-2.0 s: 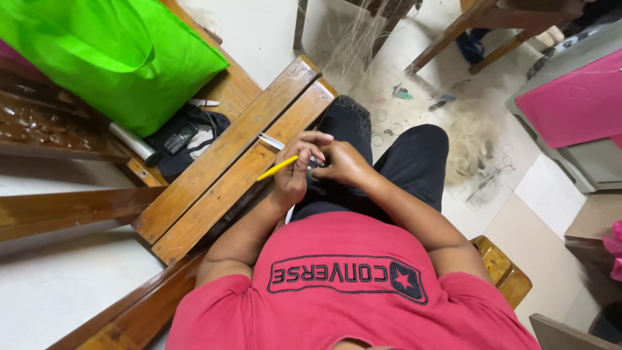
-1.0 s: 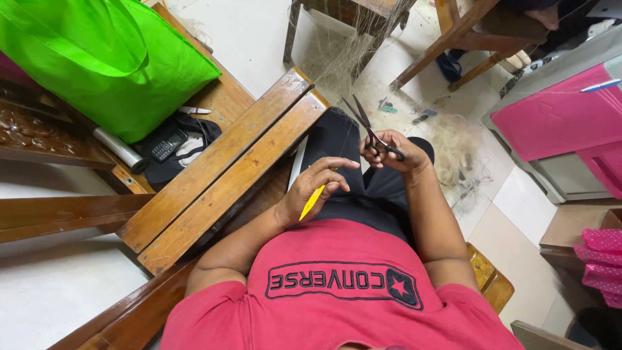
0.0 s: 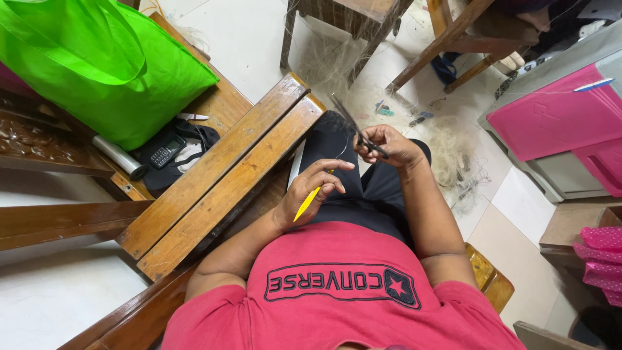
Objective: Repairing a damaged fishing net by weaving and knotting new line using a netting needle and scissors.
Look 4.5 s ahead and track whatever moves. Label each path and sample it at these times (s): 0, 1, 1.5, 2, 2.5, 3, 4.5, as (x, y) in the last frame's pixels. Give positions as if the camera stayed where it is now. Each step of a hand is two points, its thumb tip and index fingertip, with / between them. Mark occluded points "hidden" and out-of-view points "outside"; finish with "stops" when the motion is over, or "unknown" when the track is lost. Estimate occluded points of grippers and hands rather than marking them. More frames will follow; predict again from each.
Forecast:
black-handled metal scissors: (358, 131) (244, 156) stops
yellow netting needle: (308, 202) (334, 144) (440, 86) (371, 125) (403, 173) (411, 172) (402, 173)
translucent fishing net: (335, 66) (335, 66) (335, 66) (335, 66) (360, 68) stops
left hand: (330, 187)/(344, 191) (327, 158)/(336, 168) (386, 165)/(381, 172) (370, 153)/(370, 162) (362, 96)/(367, 86) (359, 88)/(353, 67) (362, 88)/(366, 76)
right hand: (372, 157)/(364, 149) (339, 138)/(317, 129) (435, 85)/(425, 91) (365, 125)/(351, 114) (385, 164)/(375, 160) (392, 161)/(384, 156) (394, 164)/(377, 159)

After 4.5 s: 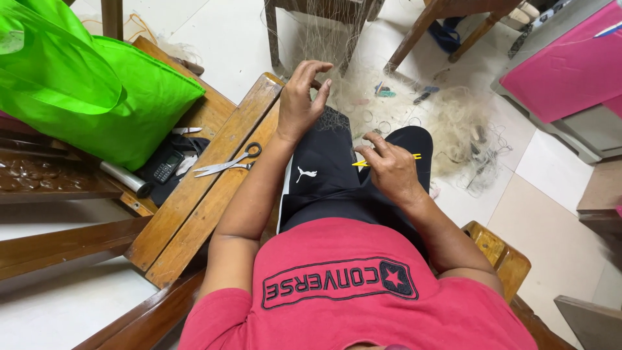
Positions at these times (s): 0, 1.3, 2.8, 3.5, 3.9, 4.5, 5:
yellow netting needle: (386, 160) (386, 162) (381, 159) (358, 154) (359, 157) (360, 158) (365, 153)
left hand: (329, 80)/(331, 67) (323, 77)/(331, 68) (325, 66)/(326, 65) (313, 71)/(314, 72) (334, 97)/(335, 84) (332, 100)/(330, 101) (339, 95)/(336, 91)
right hand: (377, 152)/(359, 149) (376, 153)/(360, 150) (376, 157)/(354, 152) (367, 152)/(343, 147) (363, 149)/(348, 150) (365, 149)/(348, 150) (378, 154)/(349, 145)

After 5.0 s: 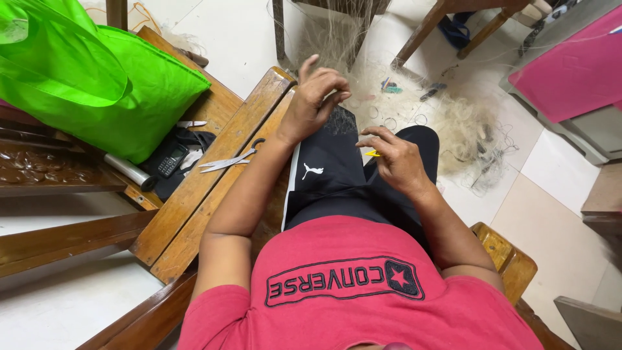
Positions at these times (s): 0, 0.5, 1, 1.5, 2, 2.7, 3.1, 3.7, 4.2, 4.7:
yellow netting needle: (374, 154) (403, 138) (418, 97) (434, 63) (428, 52) (451, 52) (485, 38) (426, 92) (434, 93) (435, 88)
translucent fishing net: (335, 53) (342, 34) (357, 18) (363, 34) (373, 43) (374, 53) (373, 50) (368, 42) (366, 46) (372, 44)
left hand: (350, 95)/(348, 90) (377, 73)/(377, 69) (365, 63)/(369, 48) (372, 73)/(374, 71) (394, 93)/(395, 77) (394, 93)/(388, 98) (390, 85)/(388, 88) (370, 67)/(370, 69) (354, 61)/(355, 64) (392, 85)/(390, 86)
right hand: (388, 155)/(358, 145) (412, 142)/(380, 135) (408, 103)/(394, 100) (419, 61)/(418, 51) (425, 34)/(434, 32) (458, 31)/(473, 28) (496, 16)/(515, 15) (420, 102)/(400, 90) (415, 98)/(397, 78) (394, 90)/(398, 76)

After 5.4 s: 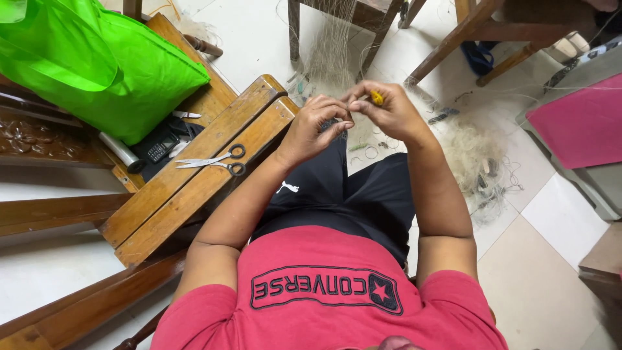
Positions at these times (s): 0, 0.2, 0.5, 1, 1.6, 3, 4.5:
yellow netting needle: (376, 97) (383, 102) (395, 116) (396, 135) (410, 140) (393, 125) (369, 147)
left hand: (354, 123)/(350, 122) (352, 125)/(348, 124) (340, 115)/(341, 112) (344, 110)/(347, 106) (377, 111)/(376, 95) (337, 123)/(331, 112) (335, 125)/(339, 121)
right hand: (349, 106)/(349, 108) (356, 103)/(355, 103) (370, 101)/(372, 101) (376, 114)/(375, 115) (400, 114)/(396, 117) (360, 112)/(362, 107) (345, 128)/(346, 122)

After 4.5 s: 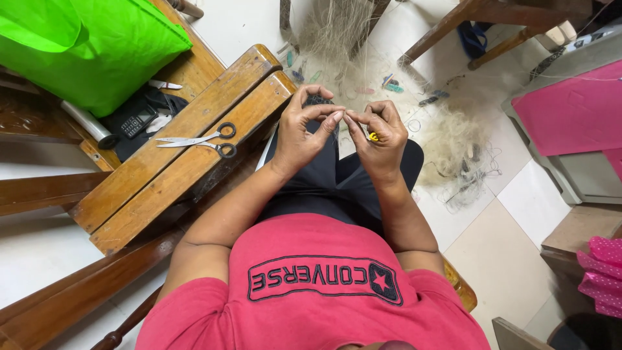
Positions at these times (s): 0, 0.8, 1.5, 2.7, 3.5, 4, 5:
yellow netting needle: (373, 136) (391, 135) (361, 146) (345, 155) (339, 84) (314, 26) (316, 156)
translucent fishing net: (340, 53) (341, 54) (332, 54) (333, 56) (329, 48) (337, 7) (331, 53)
left hand: (339, 112)/(343, 107) (342, 107)/(344, 103) (331, 107)/(332, 102) (328, 114)/(329, 116) (310, 109)/(312, 110) (308, 108)/(315, 110) (315, 105)/(316, 104)
right hand: (347, 114)/(350, 108) (361, 114)/(361, 107) (336, 126)/(335, 124) (324, 136)/(319, 135) (346, 80)/(347, 76) (312, 74)/(324, 86) (314, 189)/(309, 189)

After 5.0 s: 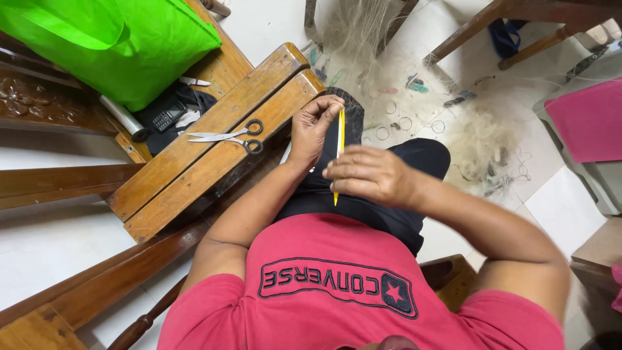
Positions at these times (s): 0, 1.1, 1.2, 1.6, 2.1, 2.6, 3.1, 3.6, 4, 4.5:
yellow netting needle: (339, 156) (338, 195) (336, 197) (347, 199) (362, 103) (374, 123) (377, 120) (373, 124) (363, 158) (349, 213)
right hand: (337, 187)/(331, 187) (326, 190)/(318, 187) (327, 193)/(318, 190) (319, 201)/(315, 197) (347, 99)/(345, 91) (354, 117)/(354, 116) (356, 115)/(357, 113) (353, 120)/(352, 117) (347, 150)/(341, 138) (328, 200)/(315, 195)

